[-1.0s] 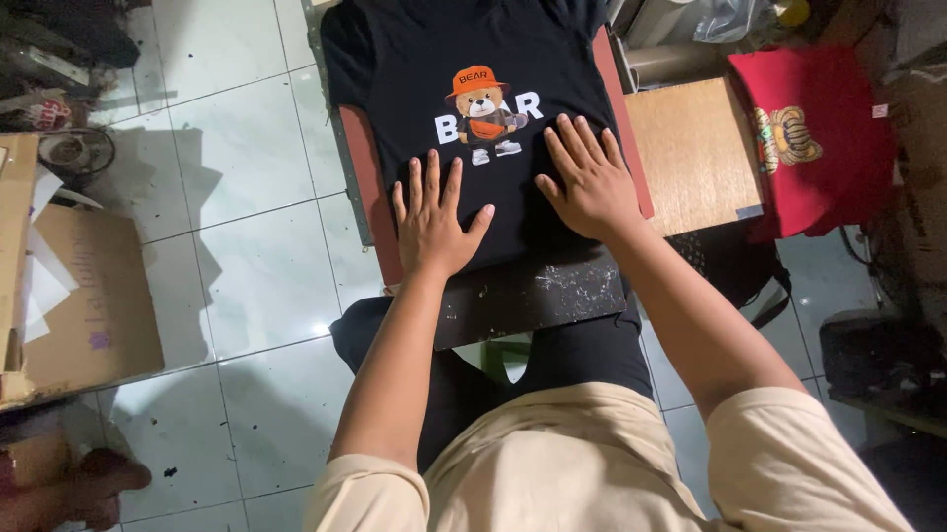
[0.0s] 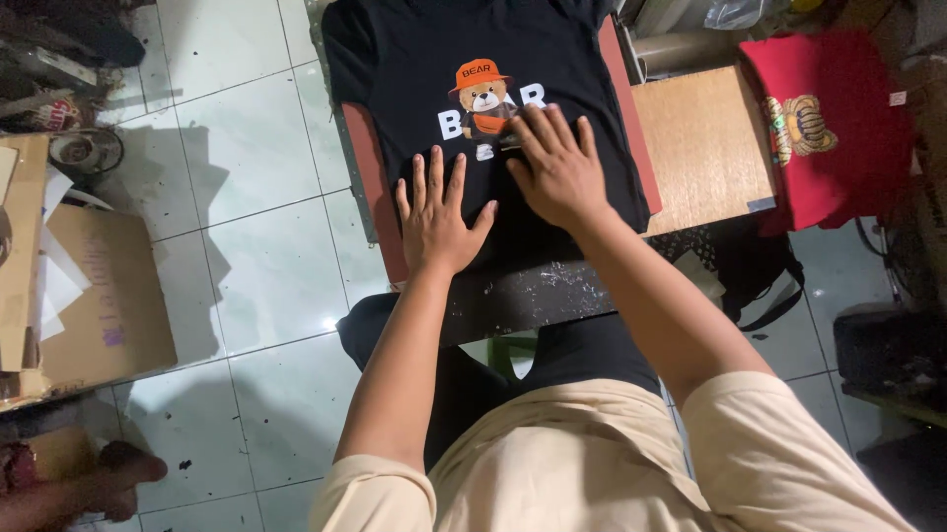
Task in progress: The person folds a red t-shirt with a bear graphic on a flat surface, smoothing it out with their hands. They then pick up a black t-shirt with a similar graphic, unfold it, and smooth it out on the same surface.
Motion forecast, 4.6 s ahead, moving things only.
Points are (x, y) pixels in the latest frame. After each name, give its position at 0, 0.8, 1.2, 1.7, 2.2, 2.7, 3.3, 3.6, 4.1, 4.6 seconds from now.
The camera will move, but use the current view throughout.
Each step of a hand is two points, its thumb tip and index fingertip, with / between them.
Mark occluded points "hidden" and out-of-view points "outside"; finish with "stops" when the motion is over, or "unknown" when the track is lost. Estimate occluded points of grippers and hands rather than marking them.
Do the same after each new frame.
black t-shirt with bear graphic: (488, 121) (488, 121) (488, 121) (478, 83) (468, 35) (467, 39) outside outside outside outside
heat press tray with red pad: (499, 180) (502, 178) (499, 174) (489, 133) (478, 83) (479, 91) (466, 14) outside outside outside
left hand: (494, 205)/(461, 155) (444, 273)/(405, 235) (421, 279)/(390, 247) (418, 241)/(386, 208) (403, 187)/(373, 154) (440, 207)/(417, 159) (469, 159)/(449, 100) (436, 114)/(440, 26) outside unknown
right hand: (509, 168)/(514, 119) (618, 233)/(643, 174) (623, 229)/(642, 181) (613, 182)/(632, 133) (594, 132)/(616, 80) (557, 165)/(555, 105) (526, 164)/(517, 89) (522, 92)/(525, 34) outside unknown

